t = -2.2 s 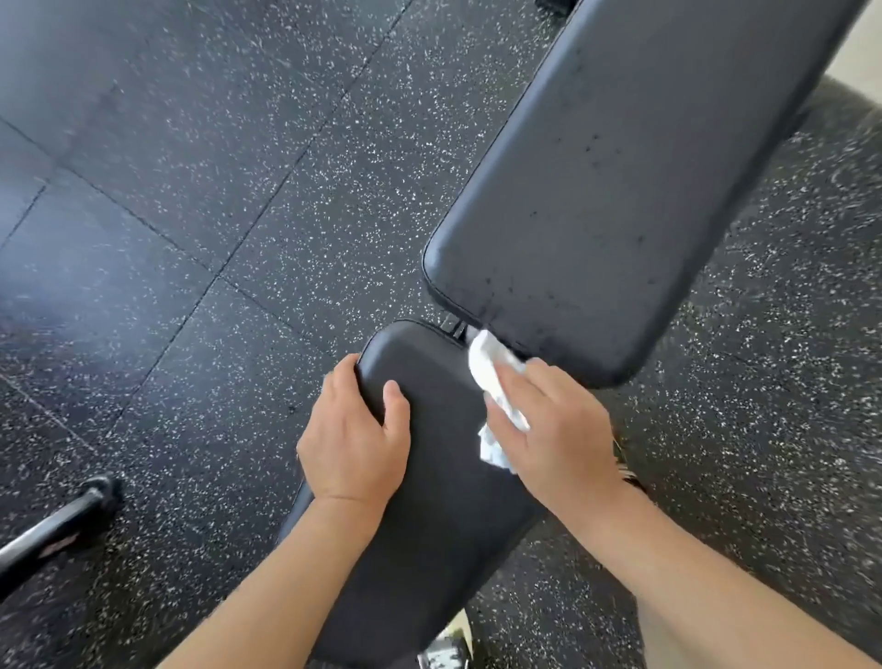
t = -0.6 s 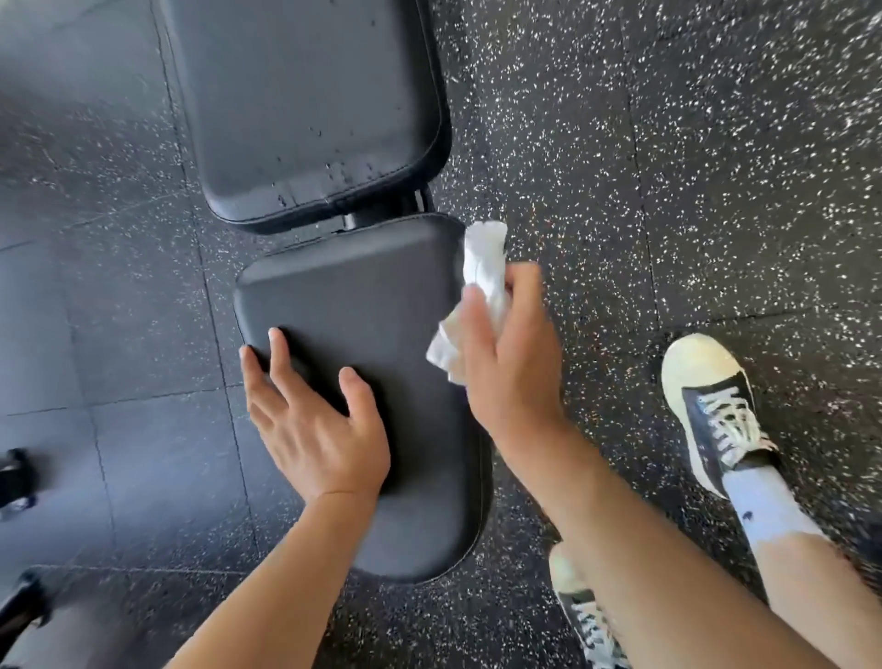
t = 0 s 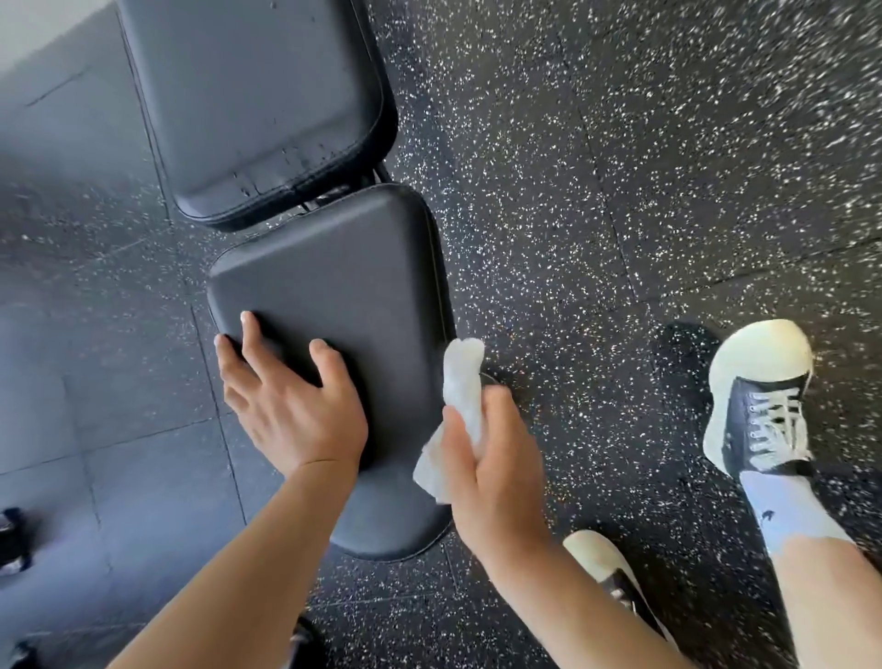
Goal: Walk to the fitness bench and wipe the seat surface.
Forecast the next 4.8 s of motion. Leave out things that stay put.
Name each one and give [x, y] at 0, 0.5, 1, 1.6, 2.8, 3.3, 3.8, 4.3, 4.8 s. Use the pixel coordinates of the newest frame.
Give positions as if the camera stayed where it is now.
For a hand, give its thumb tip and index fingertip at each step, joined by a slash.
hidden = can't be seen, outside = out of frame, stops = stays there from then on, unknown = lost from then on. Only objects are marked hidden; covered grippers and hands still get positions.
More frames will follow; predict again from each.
white cleaning wipe: [463, 400] [408, 241] [323, 237] [304, 270] [297, 269] [285, 101] [169, 194] [309, 96] [179, 198]
left hand: [313, 344]/[247, 319] [313, 350]/[246, 322] [318, 351]/[243, 324] [325, 347]/[248, 324] [282, 340]/[242, 339] [221, 214]/[174, 209] [227, 239]/[228, 245] [238, 245]/[235, 254] [226, 239]/[233, 246]
right hand: [451, 410]/[468, 423] [404, 270]/[416, 246] [341, 257]/[339, 232] [323, 275]/[297, 257] [313, 250]/[269, 257] [292, 98]/[264, 89] [180, 189]/[178, 182] [315, 84]/[288, 79] [196, 182]/[181, 187]

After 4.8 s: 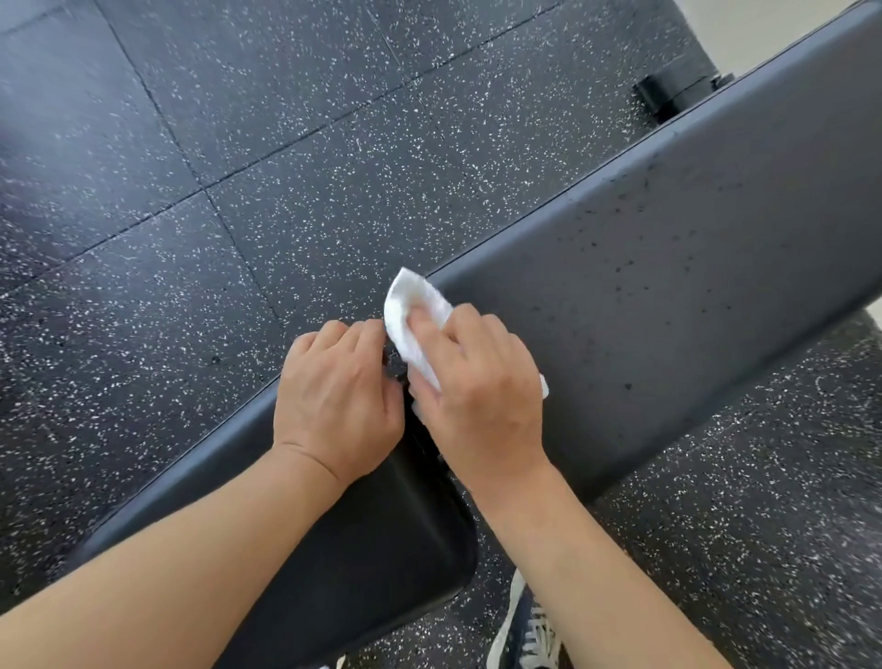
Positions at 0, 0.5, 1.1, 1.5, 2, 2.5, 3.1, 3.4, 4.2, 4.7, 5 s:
white cleaning wipe: [411, 320] [434, 398] [569, 491] [448, 312] [658, 417] [564, 396] [527, 380] [604, 407] [597, 358] [512, 283] [627, 358]
left hand: [380, 371]/[378, 362] [375, 372]/[373, 362] [384, 368]/[377, 348] [407, 358]/[398, 306] [459, 321]/[418, 272] [453, 323]/[415, 271] stops
right hand: [433, 341]/[425, 316] [450, 404]/[445, 381] [578, 497]/[568, 462] [450, 331]/[459, 310] [663, 427]/[674, 399] [579, 425]/[586, 389] [546, 406]/[545, 373] [625, 414]/[611, 385] [618, 371]/[603, 347] [530, 297]/[528, 278] [645, 362]/[644, 340]

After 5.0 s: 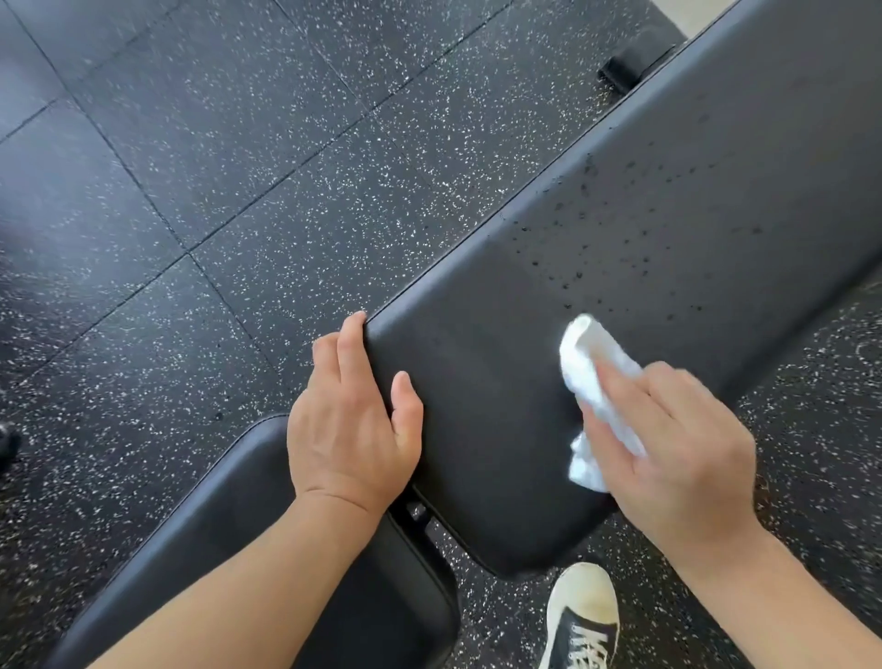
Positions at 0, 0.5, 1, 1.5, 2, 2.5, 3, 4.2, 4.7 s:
white cleaning wipe: [591, 382] [487, 417] [434, 360] [655, 302] [553, 339] [419, 385] [536, 238] [724, 168] [582, 343]
left hand: [397, 372]/[357, 323] [394, 371]/[355, 321] [398, 371]/[359, 319] [398, 371]/[357, 321] [391, 373]/[354, 320] [395, 372]/[356, 323] [393, 371]/[361, 321] [502, 260]/[462, 245] [499, 192]/[492, 250]
right hand: [610, 385]/[607, 360] [516, 426]/[504, 398] [456, 393]/[447, 346] [668, 320]/[664, 290] [582, 358]/[567, 325] [424, 406]/[431, 371] [539, 261]/[544, 231] [746, 195]/[736, 148] [614, 362]/[595, 324]

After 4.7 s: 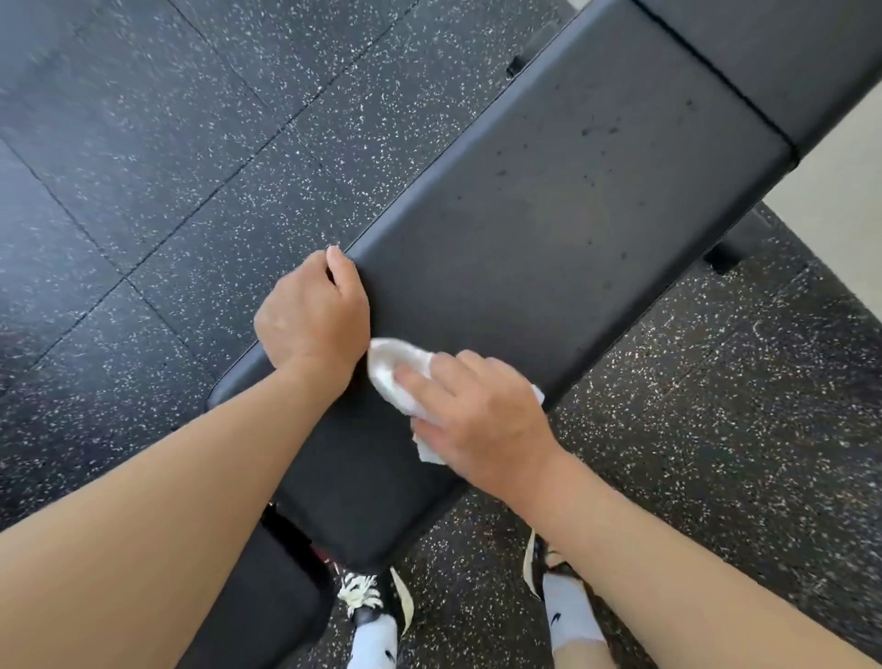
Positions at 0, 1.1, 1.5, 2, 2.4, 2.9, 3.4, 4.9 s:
white cleaning wipe: [400, 381] [386, 317] [538, 270] [436, 346] [445, 146] [465, 175] [523, 273] [633, 223]
left hand: [325, 252]/[333, 298] [321, 262]/[331, 299] [325, 257]/[328, 293] [324, 257]/[332, 292] [325, 254]/[337, 283] [324, 258]/[336, 286] [325, 257]/[337, 275] [326, 258]/[331, 291]
right hand: [427, 395]/[411, 363] [402, 347]/[400, 342] [550, 285]/[553, 267] [441, 328]/[458, 345] [441, 130]/[465, 134] [449, 161]/[477, 177] [531, 272]/[526, 262] [624, 221]/[634, 216]

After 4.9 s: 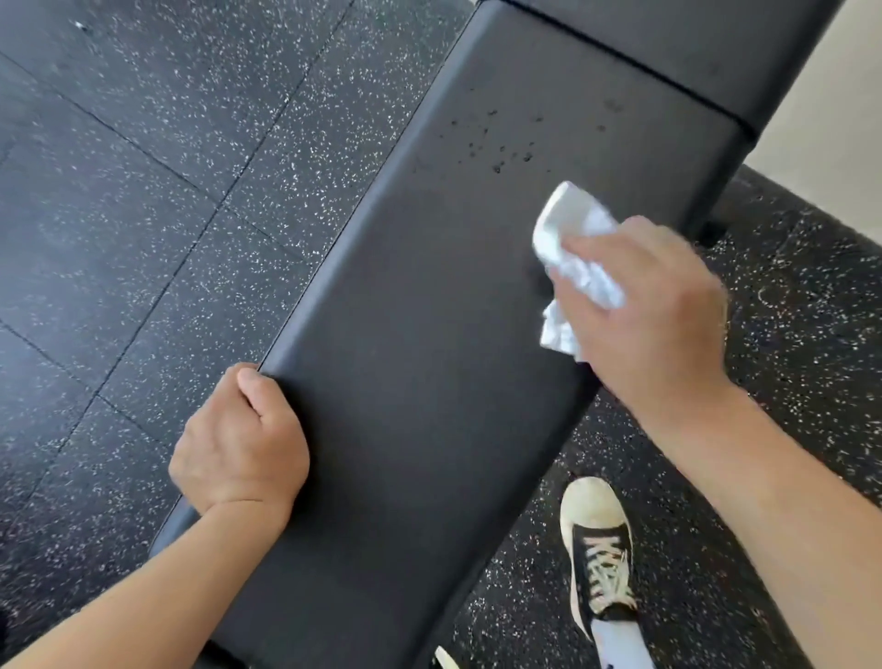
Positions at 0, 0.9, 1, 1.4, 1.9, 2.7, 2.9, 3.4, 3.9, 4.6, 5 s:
white cleaning wipe: [576, 259] [558, 289] [493, 260] [366, 426] [488, 324] [428, 316] [546, 261] [384, 226] [546, 211] [613, 216] [418, 88]
left hand: [237, 379]/[259, 406] [234, 379]/[260, 401] [238, 378]/[262, 399] [259, 380]/[263, 348] [316, 248]/[337, 270] [317, 235]/[322, 269] [315, 236]/[329, 274] [309, 255]/[337, 289] [314, 240]/[338, 272] [310, 241]/[334, 260] [307, 242]/[334, 261]
right hand: [564, 260]/[575, 250] [549, 297]/[550, 278] [481, 264]/[483, 251] [394, 447]/[378, 423] [504, 351]/[500, 335] [455, 349]/[452, 342] [560, 291]/[552, 260] [416, 263]/[407, 256] [544, 218]/[553, 215] [619, 202]/[612, 199] [431, 107]/[437, 106]

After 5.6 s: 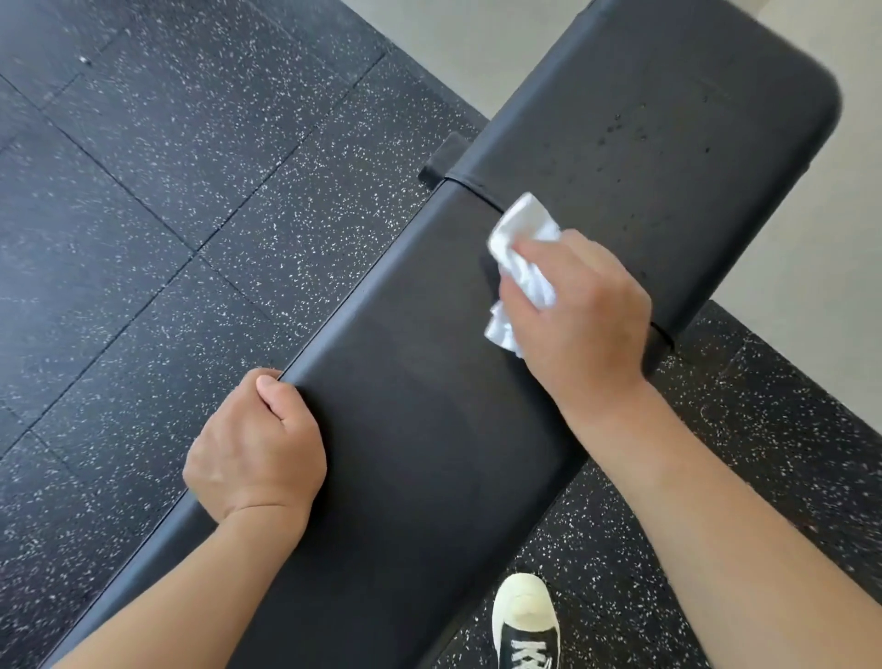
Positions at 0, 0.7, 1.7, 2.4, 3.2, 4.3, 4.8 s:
white cleaning wipe: [518, 262] [605, 335] [361, 293] [347, 239] [334, 313] [156, 524] [56, 629]
left hand: [254, 386]/[282, 387] [260, 386]/[279, 388] [251, 388]/[278, 396] [252, 387]/[280, 415] [256, 387]/[289, 394] [46, 655]/[95, 642] outside
right hand: [519, 265]/[527, 266] [604, 333]/[607, 324] [373, 312]/[377, 310] [335, 231]/[353, 230] [294, 272]/[330, 270] [131, 498]/[171, 504] [39, 612]/[69, 629]

